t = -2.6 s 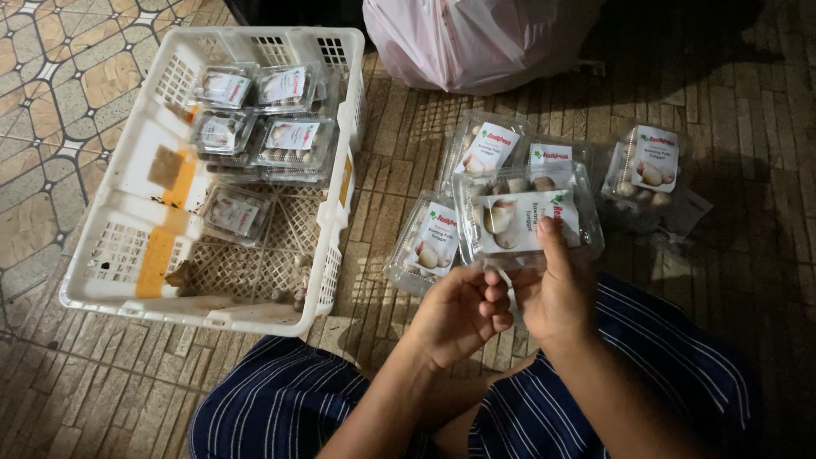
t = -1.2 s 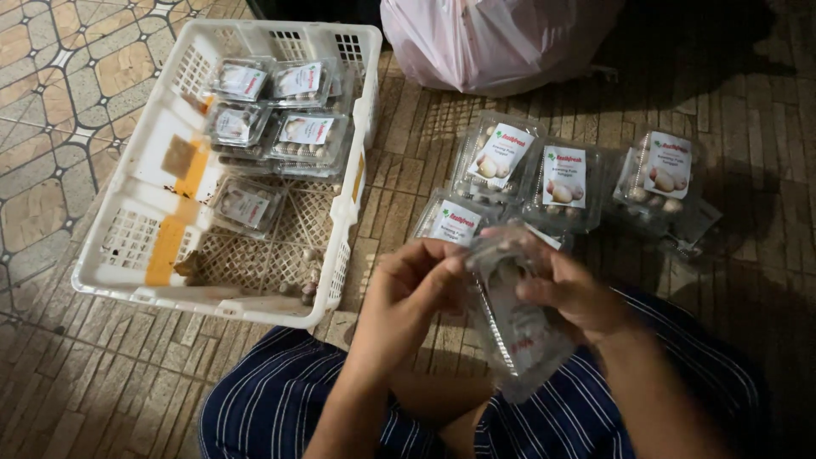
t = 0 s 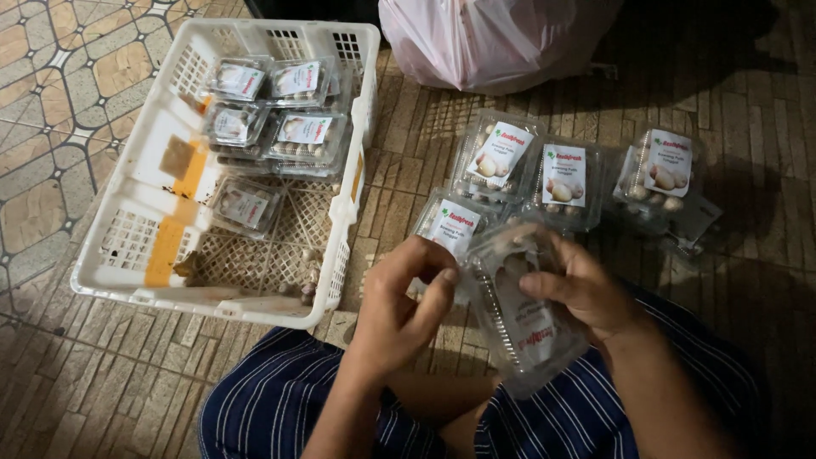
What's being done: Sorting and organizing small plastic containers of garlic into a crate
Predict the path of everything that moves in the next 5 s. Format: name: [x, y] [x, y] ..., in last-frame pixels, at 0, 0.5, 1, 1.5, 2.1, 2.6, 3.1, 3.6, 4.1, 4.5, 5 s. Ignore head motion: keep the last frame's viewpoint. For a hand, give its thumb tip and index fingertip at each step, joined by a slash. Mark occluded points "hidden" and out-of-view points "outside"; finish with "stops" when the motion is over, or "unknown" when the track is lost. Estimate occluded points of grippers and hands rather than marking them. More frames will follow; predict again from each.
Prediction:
clear labeled garlic container: [523, 310] [524, 305] [525, 310] [521, 304] [521, 303] [520, 302] [517, 308] [524, 298] [510, 305] stops
left hand: [449, 273]/[456, 277] [442, 258]/[445, 252] [450, 275]/[452, 276] [461, 281]/[451, 269] [438, 249]/[434, 237] [459, 270]/[459, 283] [429, 245]/[449, 260] [469, 273]/[459, 268] [456, 264]/[445, 272] [429, 243]/[448, 277] [448, 262]/[441, 274]
right hand: [515, 291]/[502, 240] [512, 283]/[502, 237] [512, 293]/[499, 249] [522, 287]/[508, 243] [504, 293]/[502, 244] [502, 286]/[500, 231] [503, 303]/[500, 244] [508, 290]/[511, 234] [499, 302]/[501, 247] stops

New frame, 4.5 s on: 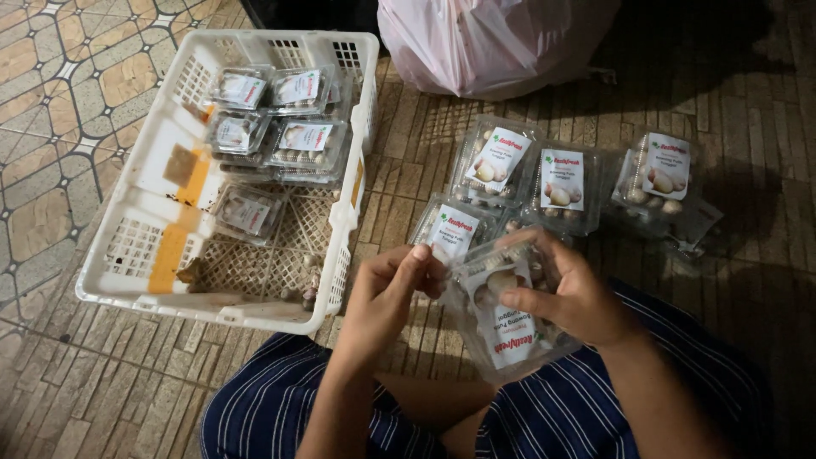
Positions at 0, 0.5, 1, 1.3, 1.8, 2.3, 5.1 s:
clear labeled garlic container: [509, 309] [505, 310] [516, 274] [520, 268] [521, 224] [497, 231] [505, 270]
left hand: [428, 247]/[447, 281] [447, 266]/[440, 278] [475, 283]/[467, 287] [476, 283]/[473, 288] [511, 293]/[508, 281] [434, 248]/[439, 237] [236, 197]/[234, 211]
right hand: [498, 309]/[497, 252] [496, 304]/[498, 251] [517, 268]/[528, 226] [511, 253]/[527, 229] [541, 221]/[540, 235] [529, 269]/[536, 208] unknown

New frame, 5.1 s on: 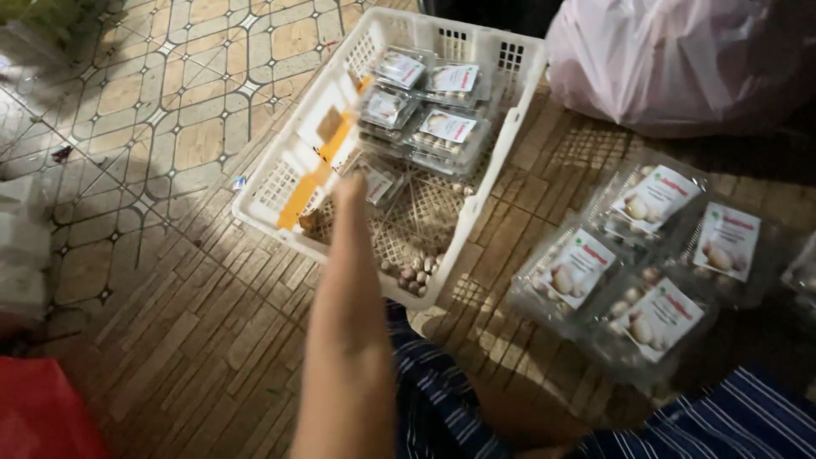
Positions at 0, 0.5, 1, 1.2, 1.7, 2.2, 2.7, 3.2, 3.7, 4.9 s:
clear labeled garlic container: [375, 182] [373, 176] [407, 151] [519, 215] [645, 310] [666, 288] [651, 314] [652, 322] [661, 333] [678, 335]
left hand: [364, 169]/[355, 180] [382, 185]/[374, 190] [396, 178]/[396, 180] [484, 237]/[480, 208] [618, 324]/[612, 287] [594, 292]/[593, 258] [589, 291]/[583, 255] [610, 341]/[601, 327] [619, 336]/[604, 325] [600, 321]/[594, 312]

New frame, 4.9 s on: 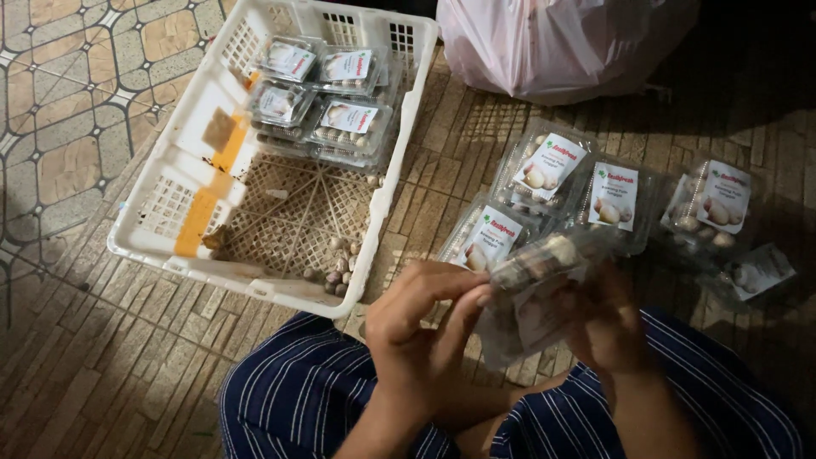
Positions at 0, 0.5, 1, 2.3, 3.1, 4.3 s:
clear labeled garlic container: [546, 291] [558, 271] [618, 236] [528, 284] [529, 276] [592, 250]
left hand: [488, 289]/[482, 280] [509, 278]/[497, 284] [530, 364]/[552, 354] [462, 263]/[452, 260] [472, 252]/[473, 256] [502, 272]/[524, 260]
right hand: [564, 294]/[564, 246] [579, 270]/[575, 239] [648, 237]/[629, 227] [545, 293]/[553, 251] [539, 273]/[544, 248] [566, 270]/[613, 249]

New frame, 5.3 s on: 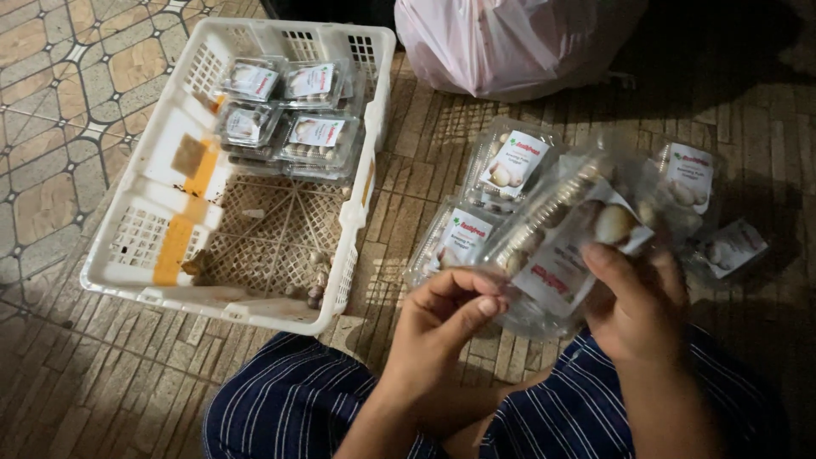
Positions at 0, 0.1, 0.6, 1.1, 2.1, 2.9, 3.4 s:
clear labeled garlic container: [583, 240] [584, 239] [584, 246] [576, 248] [570, 249] stops
left hand: [494, 306]/[494, 293] [498, 308]/[498, 289] [506, 329]/[508, 307] [498, 311]/[500, 315] [496, 324]/[498, 323] [492, 325]/[492, 319] [483, 324]/[480, 320]
right hand: [591, 253]/[613, 205] [595, 260]/[612, 211] [594, 264]/[613, 217] [587, 267]/[605, 205] [581, 266]/[596, 235] [579, 269]/[602, 221] [570, 273]/[590, 226]

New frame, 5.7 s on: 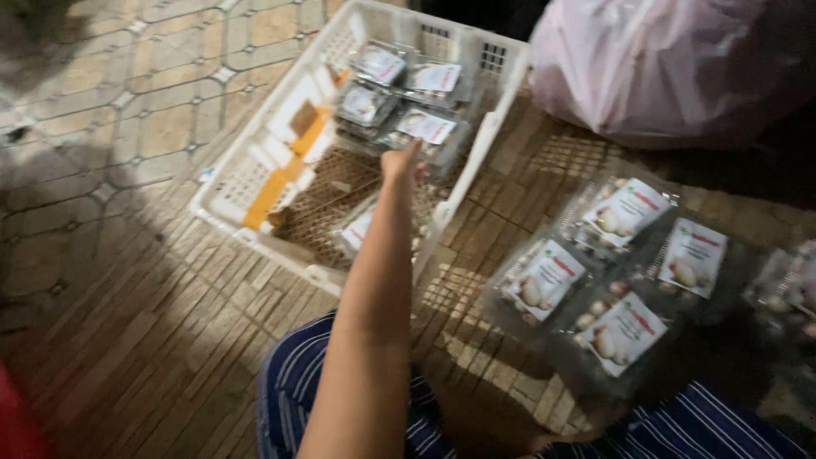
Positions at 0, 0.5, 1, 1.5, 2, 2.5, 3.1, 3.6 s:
clear labeled garlic container: [425, 133] [418, 135] [424, 124] [554, 340] [587, 291] [588, 289] [585, 277] [586, 287]
left hand: [426, 142]/[417, 158] [407, 138]/[401, 146] [397, 126]/[394, 127] [521, 272]/[536, 266] [521, 281]/[528, 253] [523, 283]/[528, 256] [531, 288]/[525, 240] [562, 314]/[542, 239]

